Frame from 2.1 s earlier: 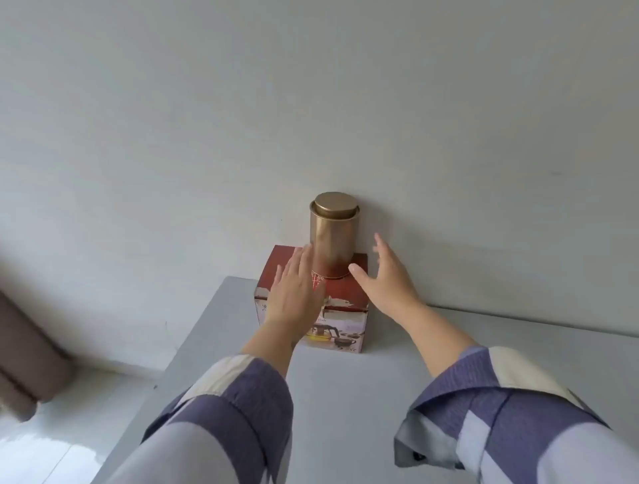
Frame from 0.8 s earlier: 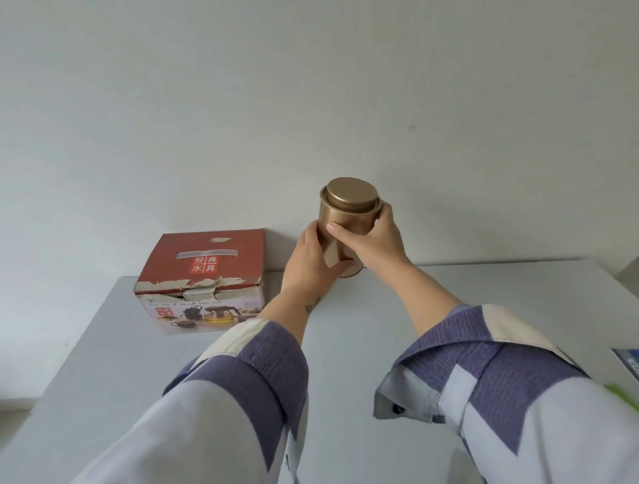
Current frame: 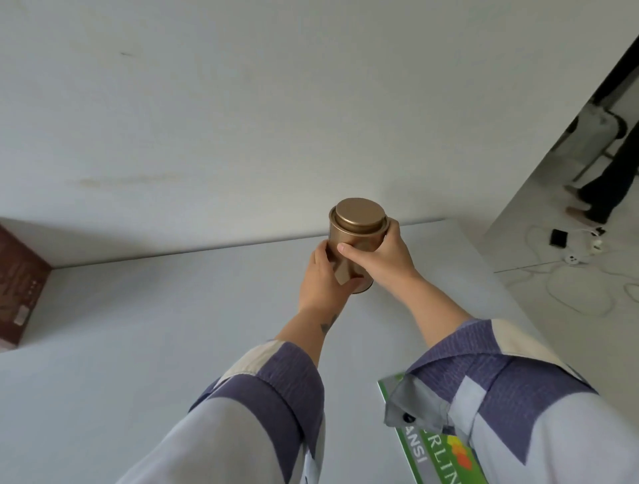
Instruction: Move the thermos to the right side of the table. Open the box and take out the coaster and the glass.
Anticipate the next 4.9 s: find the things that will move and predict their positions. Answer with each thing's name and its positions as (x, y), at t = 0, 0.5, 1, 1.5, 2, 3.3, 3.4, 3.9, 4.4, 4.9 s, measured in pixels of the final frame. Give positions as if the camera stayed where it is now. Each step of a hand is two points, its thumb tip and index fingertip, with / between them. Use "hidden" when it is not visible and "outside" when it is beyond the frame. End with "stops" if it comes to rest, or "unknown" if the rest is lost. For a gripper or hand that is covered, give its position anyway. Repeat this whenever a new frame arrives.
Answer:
gold cylindrical thermos: (356, 242) (372, 241) (375, 249) stops
red cardboard tea set box: (20, 287) (20, 287) (20, 287) (20, 287) (20, 287) outside outside outside outside outside
left hand: (366, 278)/(334, 245) (376, 270)/(350, 241) (344, 260)/(323, 218) (87, 306)/(75, 246) outside outside outside outside outside outside
right hand: (338, 244)/(371, 218) (363, 249)/(392, 218) (358, 248)/(411, 198) (170, 309)/(187, 267) outside outside outside outside outside outside

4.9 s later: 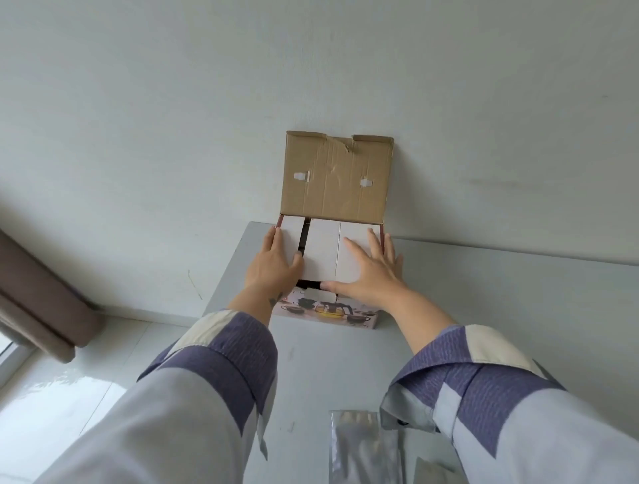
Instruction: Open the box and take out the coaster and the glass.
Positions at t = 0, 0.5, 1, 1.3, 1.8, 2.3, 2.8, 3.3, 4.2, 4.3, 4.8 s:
round wooden coaster: hidden (356, 247) (356, 247) (356, 247) (356, 247) (356, 247) (352, 241) (358, 235) (541, 287) (536, 279) (532, 265)
left hand: (298, 250)/(277, 226) (295, 260)/(271, 239) (293, 263)/(270, 240) (292, 265)/(271, 245) (249, 262)/(239, 234) (328, 259)/(286, 238) (334, 272)/(294, 239) (333, 270)/(294, 239) (523, 347)/(485, 295) (522, 346)/(484, 294) (519, 343)/(486, 293)
right hand: (322, 283)/(346, 237) (370, 251)/(378, 234) (405, 281)/(399, 299) (399, 279)/(406, 276) (390, 277)/(389, 256) (376, 268)/(385, 260) (339, 257)/(363, 229) (340, 250)/(361, 225) (519, 295)/(545, 284) (515, 289)/(539, 277) (513, 275)/(540, 260)

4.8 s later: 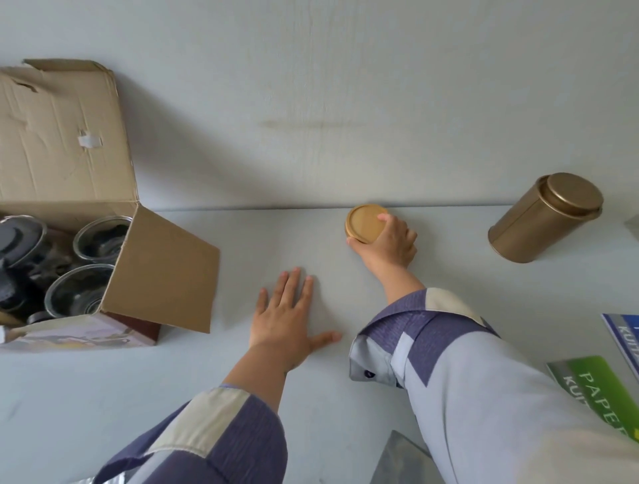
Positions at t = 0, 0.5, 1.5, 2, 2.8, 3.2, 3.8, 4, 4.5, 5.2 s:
round wooden coaster: (8, 319) (8, 319) outside outside outside (41, 243) (283, 244) (296, 236) (306, 228) (301, 229)
left hand: (337, 327)/(308, 268) (312, 316)/(290, 263) outside outside outside outside (235, 312)/(238, 276) (250, 310)/(247, 275) (250, 316)/(248, 290) (244, 314)/(247, 279)
right hand: (349, 239)/(381, 215) (344, 287)/(371, 250) outside outside outside (2, 242)/(41, 211) (282, 256)/(282, 232) (303, 245)/(293, 223) (296, 268)/(289, 242) (291, 266)/(285, 238)

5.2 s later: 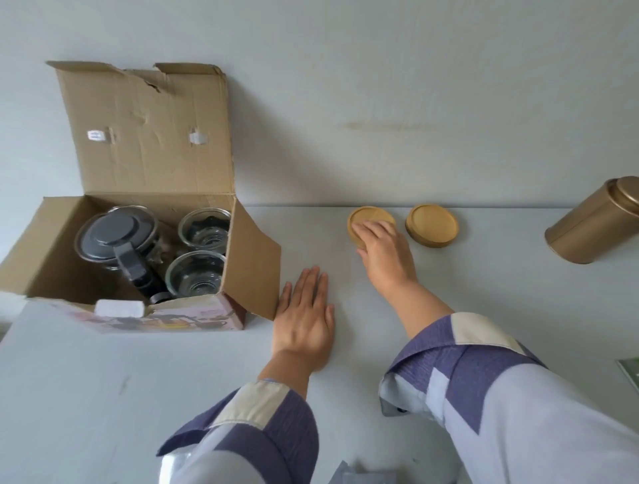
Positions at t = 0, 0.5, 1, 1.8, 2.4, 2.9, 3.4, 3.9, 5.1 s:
glass cup with black handle: (196, 274) (196, 274) (183, 271) (180, 251) (345, 283) (394, 313) (399, 318) stops
left hand: (329, 302)/(322, 271) (253, 280)/(280, 258) (118, 268)/(95, 228) (119, 267)/(99, 228) (231, 282)/(219, 240) (233, 283)/(221, 248) (232, 284)/(219, 251) (167, 270)/(153, 231) (96, 286)/(59, 243)
right hand: (361, 261)/(357, 233) (305, 243)/(300, 232) (164, 294)/(219, 242) (156, 282)/(216, 219) (309, 295)/(361, 268) (366, 321)/(415, 305) (364, 331)/(435, 306) (250, 281)/(260, 238) (185, 283)/(211, 261)

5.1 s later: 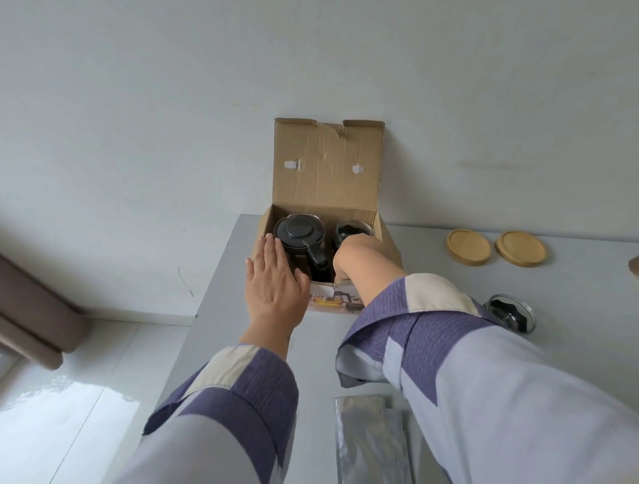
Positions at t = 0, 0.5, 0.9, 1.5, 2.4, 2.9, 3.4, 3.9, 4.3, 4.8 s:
glass cup with black handle: hidden (355, 245) (499, 266) (536, 370) (536, 361) stops
glass cup with black handle: (352, 232) (352, 232) (352, 232) (352, 232) (352, 232) (352, 232) (348, 235) (359, 222) (436, 225) (576, 293)
left hand: (297, 265)/(272, 233) (297, 262)/(274, 235) (429, 286)/(423, 252) (460, 373)/(439, 330) (458, 360)/(450, 322) (328, 250)/(320, 221) (322, 254)/(304, 227) (323, 254)/(305, 225) (378, 246)/(369, 219) (460, 337)/(446, 301)
right hand: (346, 270)/(358, 258) (332, 241)/(367, 234) (467, 268)/(489, 253) (510, 371)/(543, 359) (523, 344)/(581, 324) (365, 243)/(375, 217) (340, 250)/(363, 222) (341, 239)/(372, 202) (407, 238)/(444, 214) (548, 300)/(589, 284)

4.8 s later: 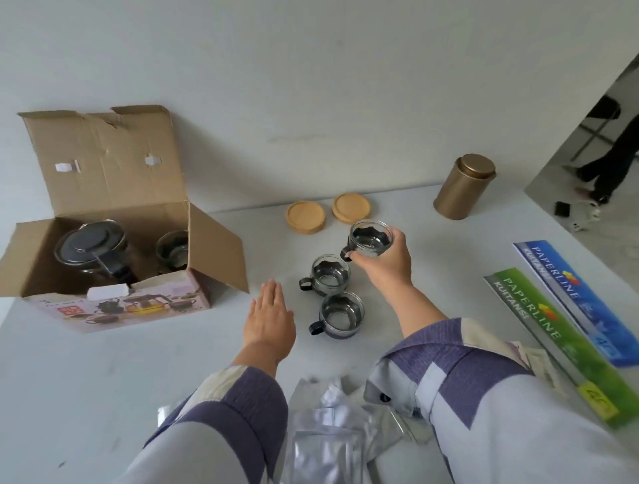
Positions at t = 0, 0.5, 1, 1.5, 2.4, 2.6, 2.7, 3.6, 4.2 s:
glass cup with black handle: (369, 239) (379, 259) stops
glass cup with black handle: (174, 250) (174, 250) (174, 250) (174, 250) hidden hidden hidden (149, 219) (299, 236)
left hand: (288, 305)/(274, 275) (295, 309)/(277, 284) (296, 309)/(278, 284) (282, 307)/(281, 279) (103, 255)/(81, 230) (102, 256)/(78, 229) (103, 255)/(80, 229) (104, 256)/(84, 231) (253, 279)/(243, 247)
right hand: (348, 252)/(381, 229) (358, 270)/(389, 253) (357, 274)/(392, 253) (384, 288)/(399, 257) (167, 256)/(165, 224) (167, 260)/(166, 226) (168, 260)/(160, 229) (146, 246)/(166, 194) (281, 257)/(314, 221)

